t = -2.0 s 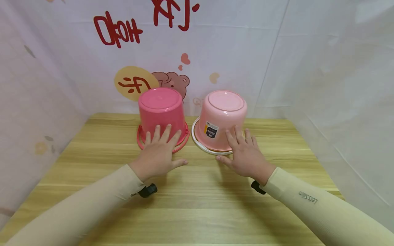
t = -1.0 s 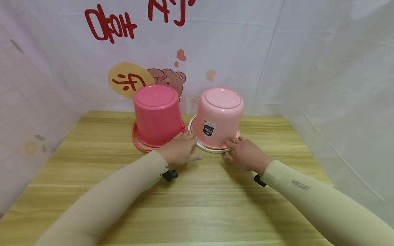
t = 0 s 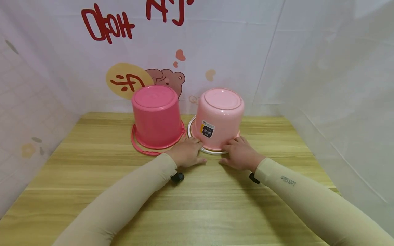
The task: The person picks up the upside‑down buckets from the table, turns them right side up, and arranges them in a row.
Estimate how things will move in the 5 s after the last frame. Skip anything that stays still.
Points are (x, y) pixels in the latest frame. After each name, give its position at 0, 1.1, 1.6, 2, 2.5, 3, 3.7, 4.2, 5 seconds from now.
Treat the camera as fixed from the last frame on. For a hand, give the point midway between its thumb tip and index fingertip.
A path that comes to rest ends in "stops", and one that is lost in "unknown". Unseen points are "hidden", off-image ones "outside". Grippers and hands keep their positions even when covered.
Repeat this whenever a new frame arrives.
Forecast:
light pink bucket with white handle: (219, 120) (218, 119) (219, 118) (219, 118) (220, 117) (221, 115) (222, 112) stops
left hand: (206, 153) (204, 151) (203, 146) (202, 145) (202, 143) (202, 138) (205, 131) (206, 127) (210, 124)
right hand: (222, 156) (224, 155) (223, 152) (225, 150) (226, 147) (228, 144) (230, 135) (228, 134) (232, 128)

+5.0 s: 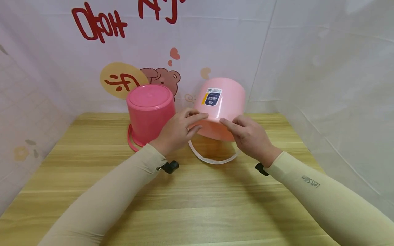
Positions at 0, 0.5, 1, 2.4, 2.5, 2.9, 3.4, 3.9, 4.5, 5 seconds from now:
light pink bucket with white handle: (219, 111) (218, 113) (218, 115) (218, 126) (218, 127) (218, 127) (217, 126) (217, 124) stops
left hand: (205, 122) (205, 118) (205, 115) (196, 113) (196, 113) (195, 110) (195, 108) (194, 106) stops
right hand: (227, 125) (227, 123) (228, 122) (238, 110) (239, 109) (240, 109) (244, 109) (244, 107) (247, 104) (247, 104)

